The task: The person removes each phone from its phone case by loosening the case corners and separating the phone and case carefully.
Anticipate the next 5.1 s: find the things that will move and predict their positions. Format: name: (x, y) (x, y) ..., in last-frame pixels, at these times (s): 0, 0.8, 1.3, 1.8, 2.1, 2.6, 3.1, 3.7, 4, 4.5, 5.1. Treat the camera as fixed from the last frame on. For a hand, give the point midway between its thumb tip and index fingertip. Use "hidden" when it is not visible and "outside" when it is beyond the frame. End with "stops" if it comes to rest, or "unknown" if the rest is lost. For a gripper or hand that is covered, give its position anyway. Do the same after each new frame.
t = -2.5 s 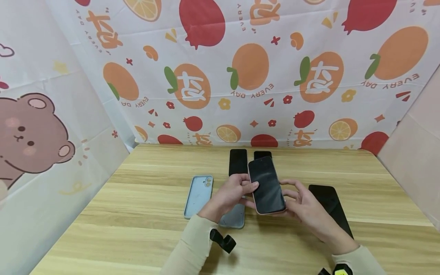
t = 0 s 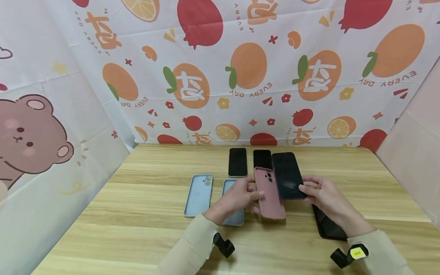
black smartphone: (289, 176) (288, 166) stops
pink phone case: (269, 194) (271, 205) (267, 206) (267, 211) (274, 205) stops
large black smartphone: (329, 218) (329, 218) (329, 218) (329, 218) (329, 218) (329, 218) (329, 218) (331, 208) (331, 209) (330, 208) (327, 200)
black phone case: (329, 220) (329, 220) (329, 220) (329, 220) (329, 220) (329, 220) (329, 220) (331, 209) (331, 210) (330, 209) (327, 202)
left hand: (252, 187) (252, 193) (253, 204) (251, 202) (252, 197) (268, 190) (291, 196) (304, 202) (304, 202) (302, 201) (298, 197)
right hand: (289, 181) (287, 169) (283, 172) (286, 169) (292, 168) (307, 179) (320, 190) (326, 194) (326, 195) (322, 194) (320, 186)

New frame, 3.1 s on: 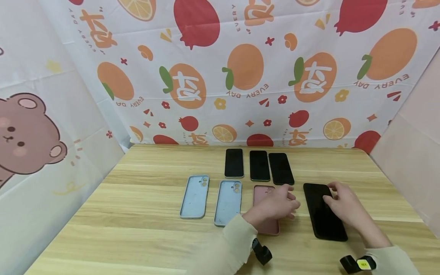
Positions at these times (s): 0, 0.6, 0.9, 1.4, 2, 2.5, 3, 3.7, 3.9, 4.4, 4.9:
large black smartphone: (324, 212) (325, 210) (325, 212) (323, 211) (319, 203) (303, 201) (297, 216) (296, 215) (295, 215) (293, 215) (293, 212)
black phone case: (324, 213) (325, 212) (325, 213) (323, 213) (319, 204) (303, 203) (297, 218) (296, 216) (295, 216) (293, 216) (293, 213)
left hand: (287, 197) (299, 203) (299, 203) (297, 202) (294, 198) (285, 192) (283, 199) (283, 198) (282, 197) stops
right hand: (316, 191) (321, 195) (321, 196) (317, 194) (315, 187) (300, 183) (298, 187) (302, 189) stops

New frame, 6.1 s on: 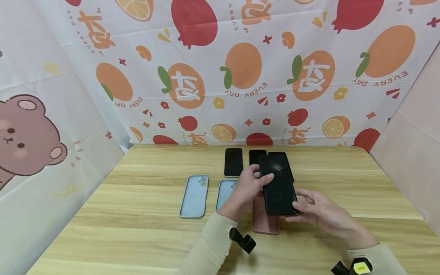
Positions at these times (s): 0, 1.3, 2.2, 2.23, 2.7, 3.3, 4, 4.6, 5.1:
large black smartphone: (279, 184) (276, 182) (275, 182) (275, 182) (277, 183) (280, 186) (285, 185) (291, 182) (303, 178)
right hand: (277, 199) (277, 198) (280, 192) (280, 193) (279, 196) (284, 193) (286, 191) (294, 187) (306, 184)

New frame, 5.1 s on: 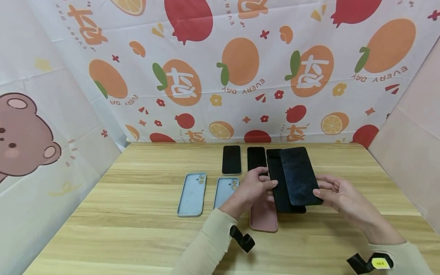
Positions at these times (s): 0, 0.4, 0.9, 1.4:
large black smartphone: (301, 176) (311, 171) (316, 168) hidden
black phone case: (283, 187) (289, 195) (297, 206) hidden
left hand: (262, 175) (268, 184) (277, 195) unknown
right hand: (304, 183) (313, 177) (315, 173) unknown

